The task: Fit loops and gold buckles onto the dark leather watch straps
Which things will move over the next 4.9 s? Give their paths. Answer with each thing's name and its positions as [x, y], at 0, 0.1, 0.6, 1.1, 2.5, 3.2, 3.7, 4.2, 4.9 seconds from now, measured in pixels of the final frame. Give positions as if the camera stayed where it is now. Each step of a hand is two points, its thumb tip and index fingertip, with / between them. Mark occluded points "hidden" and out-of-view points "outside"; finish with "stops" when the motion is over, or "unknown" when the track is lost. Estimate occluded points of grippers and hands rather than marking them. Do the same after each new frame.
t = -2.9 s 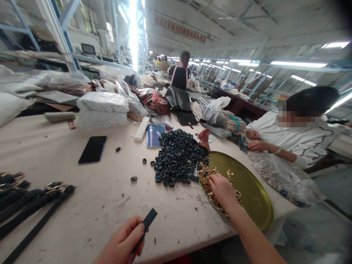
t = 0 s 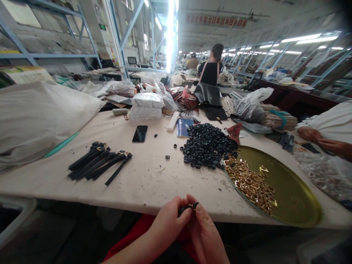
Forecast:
dark leather watch strap: [186, 209] [187, 208] [193, 198] [193, 198] [189, 205] [191, 212] [193, 212] [191, 206] [188, 191]
gold buckle: [191, 207] [192, 205] [190, 200] [190, 202] [184, 210] [185, 217] [188, 218] [186, 211] hidden
left hand: [191, 209]/[191, 208] [192, 209]/[190, 209] [191, 201]/[188, 211] [191, 202]/[188, 212] [187, 210]/[184, 219] [189, 219]/[184, 227] [193, 216]/[185, 225] [188, 211]/[182, 218] [186, 192]/[188, 191]
right hand: [199, 207]/[190, 198] [198, 206]/[191, 197] [197, 196]/[187, 192] [195, 199]/[191, 199] [188, 212]/[187, 210] [190, 220]/[189, 214] [192, 222]/[192, 216] [193, 207]/[190, 212] [191, 191]/[188, 199]

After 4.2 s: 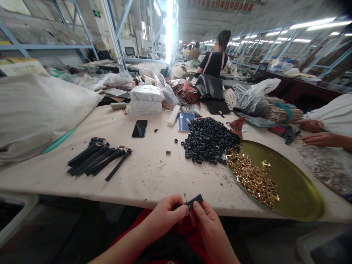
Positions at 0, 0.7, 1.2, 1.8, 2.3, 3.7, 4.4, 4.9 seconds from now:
dark leather watch strap: [193, 202] [190, 188] [184, 175] [186, 185] hidden [187, 186] [188, 209] [189, 196]
gold buckle: [188, 208] hidden hidden hidden hidden [185, 187] [197, 208] [203, 195]
small dark leather loop: hidden hidden hidden hidden [203, 171] [189, 185] [197, 215] [191, 196]
left hand: [189, 208]/[183, 215] [188, 188]/[190, 187] [184, 176]/[184, 181] [183, 189]/[184, 192] unknown
right hand: [195, 204]/[191, 209] [193, 187]/[190, 196] [211, 159]/[209, 162] [205, 162]/[205, 162] [203, 172]/[204, 174] [194, 178]/[190, 182] [196, 207]/[190, 210] [193, 191]/[194, 194]

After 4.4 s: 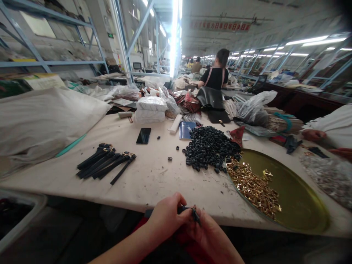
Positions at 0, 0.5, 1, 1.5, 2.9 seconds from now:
dark leather watch strap: [187, 210] [189, 199] [188, 200] [191, 209] [191, 217]
gold buckle: [195, 210] [202, 198] [198, 201] [204, 210] [208, 221]
small dark leather loop: [196, 216] [191, 199] [187, 201] [190, 209] [191, 218]
left hand: [190, 210]/[184, 209] [186, 202]/[190, 199] [186, 198]/[188, 199] [186, 209]/[192, 207] [187, 222]/[185, 229]
right hand: [195, 209]/[189, 212] [193, 195]/[194, 198] [189, 198]/[188, 200] [194, 206]/[194, 211] [194, 214]/[191, 215]

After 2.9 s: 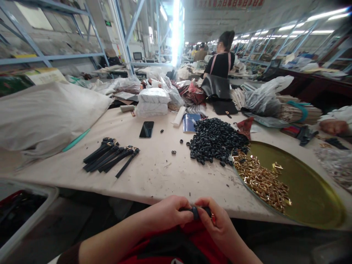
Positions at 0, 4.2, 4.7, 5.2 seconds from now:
right hand: [198, 209]/[195, 209] [147, 181]/[143, 178] unknown

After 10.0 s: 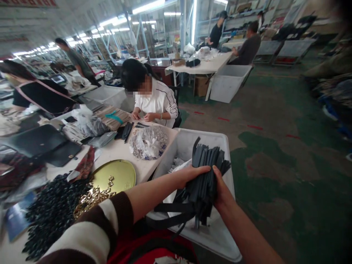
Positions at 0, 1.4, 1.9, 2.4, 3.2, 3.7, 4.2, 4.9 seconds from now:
bundle of plain dark leather straps: [203, 182] outside outside outside outside stops
right hand: [211, 169]/[200, 167] outside outside outside outside outside outside outside

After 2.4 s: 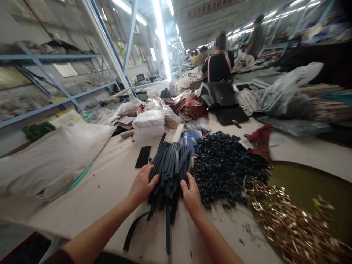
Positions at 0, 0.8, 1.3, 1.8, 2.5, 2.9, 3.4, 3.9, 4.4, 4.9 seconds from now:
dark leather watch strap: hidden hidden outside [175, 251] outside [168, 258] outside outside outside [217, 254]
small dark leather loop: hidden hidden hidden hidden hidden [202, 212] [186, 254] outside outside [223, 251]
left hand: [158, 176]/[155, 168] [118, 236]/[129, 231] outside [162, 258]/[162, 260] [176, 249]/[173, 251] [176, 248]/[181, 240] outside outside outside [223, 251]/[226, 260]
right hand: [184, 180]/[187, 171] outside outside [212, 231]/[217, 241] [208, 224]/[209, 220] [203, 216]/[204, 218] [186, 253]/[188, 244] outside outside [223, 254]/[222, 241]

